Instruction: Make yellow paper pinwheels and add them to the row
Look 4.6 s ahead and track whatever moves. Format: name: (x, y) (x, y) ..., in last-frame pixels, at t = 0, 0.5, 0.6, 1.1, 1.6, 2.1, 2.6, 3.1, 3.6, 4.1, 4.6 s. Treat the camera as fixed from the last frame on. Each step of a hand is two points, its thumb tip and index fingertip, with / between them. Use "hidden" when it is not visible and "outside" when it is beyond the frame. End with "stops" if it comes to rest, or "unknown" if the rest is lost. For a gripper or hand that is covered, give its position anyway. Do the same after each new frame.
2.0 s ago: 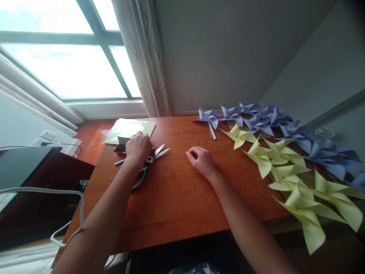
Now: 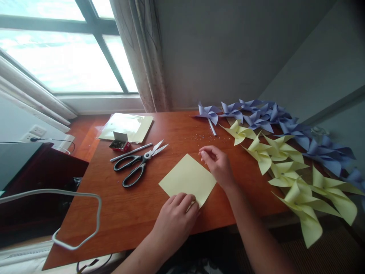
yellow square paper sheet: (188, 180) (187, 178) (187, 178) (186, 178) (187, 178) (187, 187) (184, 181) (184, 176) (183, 174) (189, 176) (187, 182)
left hand: (195, 210)/(198, 209) (191, 207)/(196, 208) (190, 205)/(195, 205) (187, 202)/(191, 205) (185, 202)/(188, 196) (183, 201)/(188, 186) (203, 224)/(201, 196) (206, 216)/(199, 187) (204, 208)/(198, 183) (199, 197)/(195, 180) (186, 167)/(187, 173)
right hand: (202, 152)/(200, 152) (200, 208)/(195, 202) (200, 208)/(194, 206) (196, 208)/(192, 206) (201, 201)/(197, 204) (197, 188)/(193, 188) (196, 174)/(194, 175) (192, 161)/(188, 160) (191, 162)/(187, 162) (190, 165)/(188, 164) (187, 166)/(187, 166)

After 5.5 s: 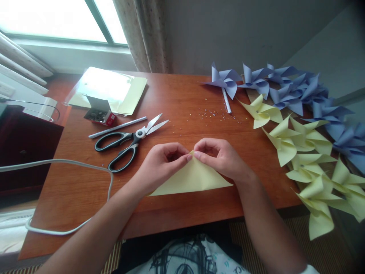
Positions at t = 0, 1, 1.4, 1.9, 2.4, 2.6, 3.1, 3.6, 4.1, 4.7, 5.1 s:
yellow square paper sheet: (192, 177) (193, 177) (193, 177) (192, 176) (192, 176) (191, 177) (193, 165) (192, 150) (193, 150) (193, 149) (197, 160)
left hand: (197, 158)/(192, 162) (195, 160)/(193, 161) (194, 160)/(194, 161) (194, 159)/(192, 161) (194, 160)/(191, 163) (194, 160)/(191, 165) (187, 153)/(187, 147) (214, 194)/(209, 163) (215, 192)/(205, 161) (219, 197)/(205, 161) (194, 154)/(193, 142)
right hand: (194, 154)/(195, 157) (194, 155)/(195, 157) (194, 155)/(195, 157) (194, 154)/(194, 157) (194, 156)/(194, 158) (194, 157)/(194, 159) (196, 144)/(194, 148) (196, 132)/(193, 135) (196, 132)/(193, 135) (196, 132)/(194, 135) (195, 141)/(196, 142)

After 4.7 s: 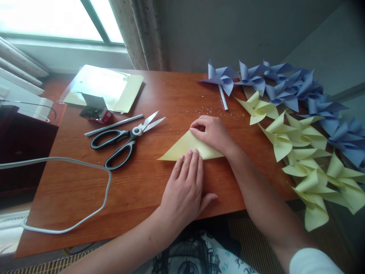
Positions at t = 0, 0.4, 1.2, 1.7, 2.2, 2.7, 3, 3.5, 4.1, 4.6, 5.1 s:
yellow square paper sheet: (190, 146) (194, 156) (192, 160) (198, 157) (194, 153) (194, 154) (194, 154) (189, 152) stops
left hand: (216, 193)/(202, 157) (191, 150)/(189, 138) (190, 146)/(183, 154) (191, 151)/(190, 144) (204, 163)/(196, 148) (207, 164)/(197, 147) (205, 166)/(197, 147) (208, 185)/(200, 162) (221, 208)/(200, 163) (222, 212)/(201, 163) (222, 215)/(202, 165)
right hand: (193, 129)/(191, 132) (191, 137)/(192, 138) (191, 138)/(191, 140) (190, 134)/(190, 138) (189, 134)/(190, 138) (189, 134)/(192, 135) (190, 133)/(194, 134) stops

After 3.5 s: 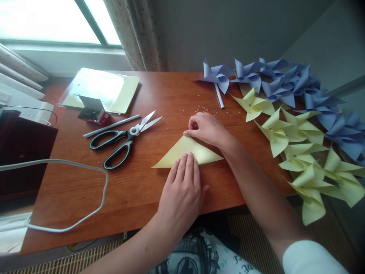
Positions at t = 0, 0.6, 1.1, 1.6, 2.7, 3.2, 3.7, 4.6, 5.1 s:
yellow square paper sheet: (186, 150) (186, 151) (186, 150) (186, 150) (187, 149) (186, 150) (187, 150) (183, 156) (182, 157)
left hand: (204, 182)/(196, 160) (218, 204)/(197, 161) (219, 208)/(198, 161) (218, 211)/(199, 162) (218, 210)/(203, 164) (219, 209)/(203, 163) (218, 209)/(203, 163) (182, 210)/(168, 170) (166, 204)/(147, 169)
right hand: (185, 132)/(192, 133) (186, 132)/(192, 133) (185, 132)/(192, 133) (186, 132)/(192, 133) (198, 132)/(198, 129) (209, 161)/(206, 142) (223, 161)/(217, 152) (195, 157)/(192, 152) (194, 159)/(191, 152)

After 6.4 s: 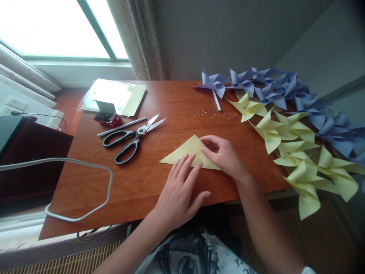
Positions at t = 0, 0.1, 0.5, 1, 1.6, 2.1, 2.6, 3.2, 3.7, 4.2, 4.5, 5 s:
yellow square paper sheet: (193, 152) (193, 152) (195, 151) (195, 158) (189, 158) (188, 160) (185, 159) (190, 165) (190, 165) (188, 161) (190, 160) (189, 155)
left hand: (205, 191)/(202, 164) (196, 184)/(197, 161) (189, 176)/(198, 163) (174, 176)/(179, 177) (159, 171)/(164, 170) (158, 171)/(165, 168) (157, 175)/(161, 175) (173, 186)/(189, 176) (178, 185)/(191, 177) (178, 177)/(186, 167) (180, 173)/(183, 149) (206, 191)/(202, 164)
right hand: (200, 147)/(198, 142) (203, 148)/(201, 147) (203, 173)/(194, 166) (204, 168)/(191, 159) (203, 200)/(193, 168) (209, 171)/(200, 171) (207, 173)/(201, 170) (203, 178)/(196, 177) (205, 177)/(196, 175) (206, 171)/(202, 173) (204, 161)/(200, 154) (205, 154)/(201, 150)

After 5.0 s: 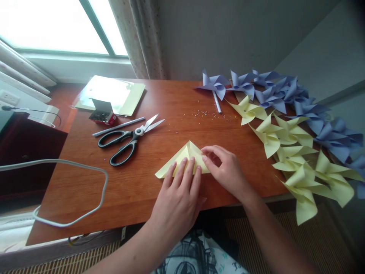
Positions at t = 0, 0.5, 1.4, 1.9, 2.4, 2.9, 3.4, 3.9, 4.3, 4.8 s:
yellow square paper sheet: (188, 158) (186, 158) (182, 159) (182, 160) (189, 169) (188, 171) stops
left hand: (204, 195)/(201, 168) (208, 193)/(201, 163) (205, 187)/(194, 160) (204, 188)/(196, 162) (185, 156)/(185, 158) stops
right hand: (205, 157)/(201, 153) (193, 144)/(189, 143) (185, 144)/(186, 145) (187, 145)/(185, 147) (187, 155)/(188, 156) stops

